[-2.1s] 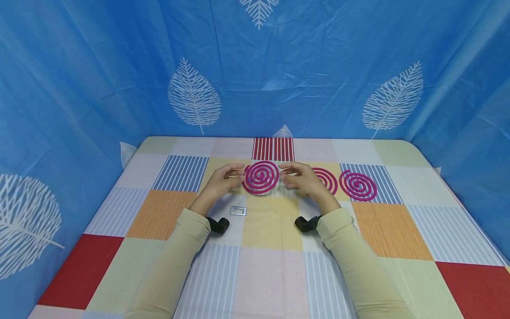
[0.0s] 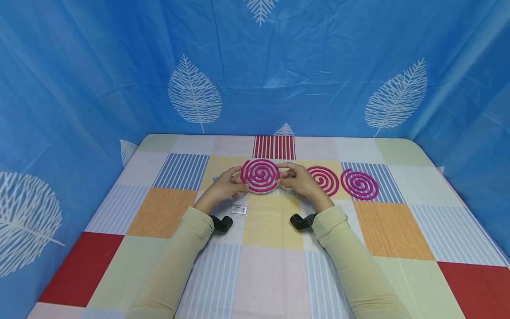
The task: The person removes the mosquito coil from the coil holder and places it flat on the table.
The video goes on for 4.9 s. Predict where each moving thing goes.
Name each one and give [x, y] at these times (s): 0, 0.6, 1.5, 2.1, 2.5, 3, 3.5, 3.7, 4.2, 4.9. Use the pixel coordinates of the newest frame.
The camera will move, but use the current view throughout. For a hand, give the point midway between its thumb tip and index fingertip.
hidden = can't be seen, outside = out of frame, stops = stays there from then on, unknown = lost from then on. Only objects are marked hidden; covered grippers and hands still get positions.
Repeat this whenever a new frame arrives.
pink spiral mosquito coil: [260, 175] [260, 175] [260, 173] [260, 168] [260, 165] [260, 162] [263, 160] [264, 160] [268, 162] [277, 168]
left hand: [246, 176] [246, 176] [246, 173] [244, 168] [245, 165] [244, 162] [245, 160] [246, 160] [250, 161] [260, 167]
right hand: [278, 173] [278, 173] [278, 171] [280, 167] [281, 164] [282, 162] [284, 160] [285, 160] [289, 161] [297, 167]

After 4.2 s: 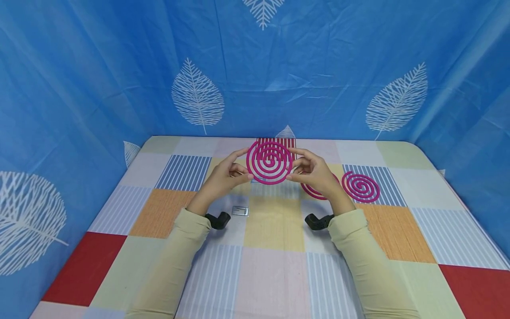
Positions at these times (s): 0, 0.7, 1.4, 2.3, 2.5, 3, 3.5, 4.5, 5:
pink spiral mosquito coil: [269, 163] [278, 169] [290, 174] [300, 181] [302, 183] [308, 187] [315, 193] [321, 208] [323, 215]
left hand: [252, 162] [262, 168] [273, 173] [283, 179] [285, 181] [291, 185] [298, 189] [305, 202] [306, 208]
right hand: [290, 163] [298, 168] [310, 173] [321, 180] [322, 182] [329, 184] [335, 189] [342, 203] [342, 207]

